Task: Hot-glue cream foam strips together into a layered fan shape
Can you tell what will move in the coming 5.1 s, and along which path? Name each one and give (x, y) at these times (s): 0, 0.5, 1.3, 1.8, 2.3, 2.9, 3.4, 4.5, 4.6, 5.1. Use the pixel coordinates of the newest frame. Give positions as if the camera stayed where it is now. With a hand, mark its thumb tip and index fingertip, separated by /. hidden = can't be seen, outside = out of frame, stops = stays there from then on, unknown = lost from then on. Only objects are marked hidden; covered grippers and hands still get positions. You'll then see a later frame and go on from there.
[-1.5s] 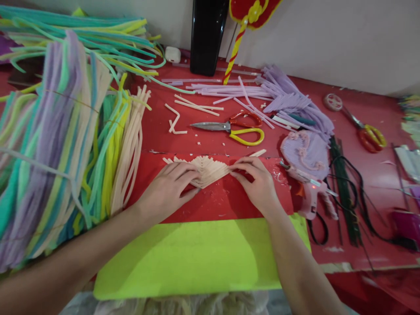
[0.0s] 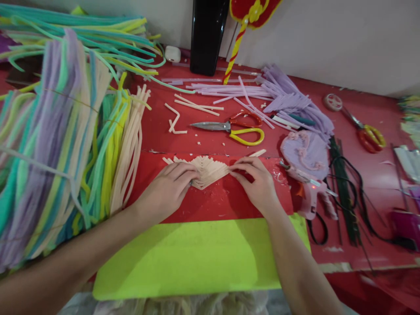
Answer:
right hand: (234, 170)/(230, 169) (235, 170)/(229, 169) (234, 170)/(230, 169) (235, 170)/(230, 169) (234, 170)/(229, 169) (234, 170)/(230, 169) (235, 171)/(230, 169) (229, 181)/(223, 177) (235, 177)/(229, 173) (218, 204)/(219, 180)

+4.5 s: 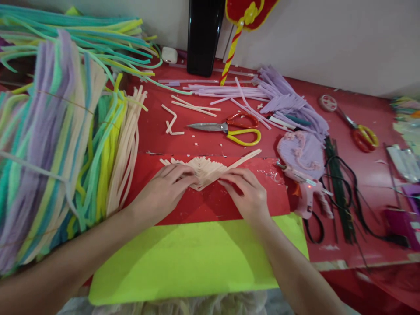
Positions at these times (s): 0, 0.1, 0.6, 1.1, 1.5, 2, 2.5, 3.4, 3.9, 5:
cream pipe-cleaner fan shape: (205, 171) (205, 171) (205, 170) (205, 171) (205, 171) (205, 171) (205, 171) (202, 176) (206, 174) (199, 161)
left hand: (184, 185)/(197, 182) (184, 184)/(197, 182) (184, 185)/(197, 181) (184, 184)/(197, 181) (185, 184)/(196, 181) (185, 184)/(196, 182) (185, 184)/(197, 182) (179, 174)/(182, 160) (194, 174)/(196, 160) (206, 170)/(197, 157)
right hand: (227, 181)/(220, 178) (232, 177)/(227, 174) (216, 205)/(216, 181) (215, 205)/(217, 181) (215, 204)/(217, 181) (216, 203)/(217, 182) (217, 203)/(218, 182) (238, 190)/(233, 186) (245, 195)/(239, 191) (221, 173)/(218, 170)

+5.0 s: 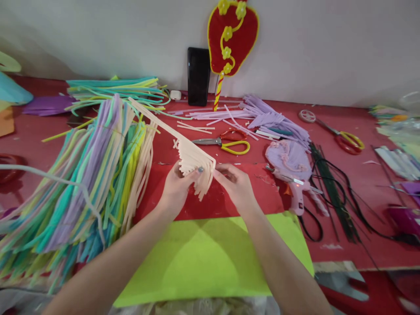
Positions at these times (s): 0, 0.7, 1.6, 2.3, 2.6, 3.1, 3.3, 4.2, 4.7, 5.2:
cream pipe-cleaner fan shape: (197, 164) (204, 170) (197, 172) (195, 172) (194, 171) (194, 172) (194, 172) (192, 171) (237, 151) (217, 203)
left hand: (202, 170)/(195, 162) (211, 173)/(211, 169) (208, 173)/(205, 171) (205, 170)/(202, 171) (204, 170)/(202, 170) (201, 168)/(198, 166) (201, 167)/(197, 166) (199, 166)/(196, 165) (205, 170)/(207, 164) (207, 173)/(210, 185)
right hand: (213, 171)/(212, 171) (217, 174)/(217, 176) (212, 177)/(211, 180) (211, 178)/(209, 181) (212, 177)/(209, 181) (211, 178)/(208, 182) (210, 178)/(208, 182) (206, 181)/(205, 183) (244, 163)/(243, 162) (232, 198)/(230, 198)

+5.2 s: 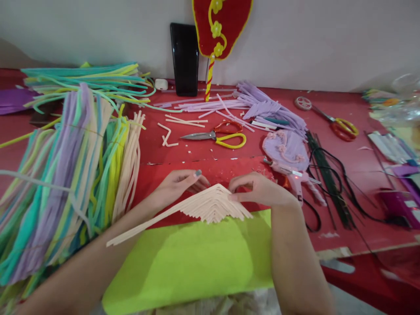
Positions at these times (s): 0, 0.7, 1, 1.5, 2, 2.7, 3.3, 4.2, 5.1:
cream pipe-cleaner fan shape: (214, 204) (208, 197) (206, 195) stops
left hand: (202, 174)/(205, 185) (205, 183)/(200, 190) (202, 178)/(197, 187) (202, 178)/(195, 188) (202, 178)/(197, 187) (205, 181)/(202, 187) (206, 184)/(194, 191) (205, 182)/(194, 191) (204, 181)/(195, 189)
right hand: (230, 198)/(227, 197) (222, 185)/(219, 186) (221, 181)/(219, 181) (219, 181)/(217, 178) (219, 179)/(219, 178) (217, 178)/(217, 178) stops

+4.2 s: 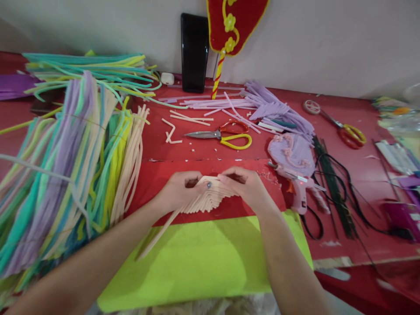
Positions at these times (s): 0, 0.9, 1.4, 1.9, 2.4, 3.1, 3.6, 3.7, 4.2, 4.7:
cream pipe-cleaner fan shape: (207, 194) (206, 193) (206, 192) (206, 193) (209, 188) (209, 190) (212, 190) (214, 190) (214, 184) (206, 195)
pink hot glue gun: (299, 182) (299, 182) (299, 182) (299, 182) (299, 182) (299, 182) (299, 182) (299, 182) (301, 184) (309, 184)
left hand: (208, 183)/(197, 191) (207, 181)/(197, 189) (207, 181)/(198, 189) (208, 181)/(198, 189) (205, 175)/(198, 184) (203, 176)/(196, 184) (207, 181)/(200, 187) (208, 181)/(201, 188) (208, 182)/(203, 184) (198, 202)/(199, 183)
right hand: (219, 178)/(219, 180) (220, 177)/(220, 181) (221, 178)/(221, 181) (220, 177)/(220, 181) (224, 173)/(224, 176) (224, 174)/(224, 176) (250, 163)/(245, 160) (276, 164)/(273, 161) (300, 187)/(301, 193) (305, 187)/(308, 191)

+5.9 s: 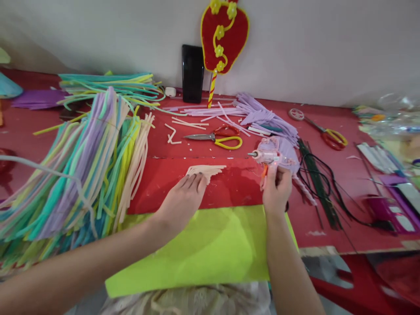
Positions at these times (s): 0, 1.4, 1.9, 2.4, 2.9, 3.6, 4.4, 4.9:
cream pipe-cleaner fan shape: (202, 174) (203, 101) (203, 177) (202, 179) (201, 177) stops
pink hot glue gun: (271, 157) (281, 160) (277, 161) (258, 165) (250, 168) (248, 174) (244, 178) (243, 177)
left hand: (191, 192)/(205, 179) (192, 125)/(189, 115) (189, 171)/(196, 173) (197, 190)/(208, 181) (195, 193)/(209, 191) (194, 194)/(212, 191) stops
right hand: (272, 167)/(270, 169) (280, 169)/(276, 173) (278, 168)/(273, 172) (259, 172)/(259, 174) (240, 177)/(255, 174) (238, 187)/(254, 180) (242, 191)/(251, 183) (241, 191)/(251, 183)

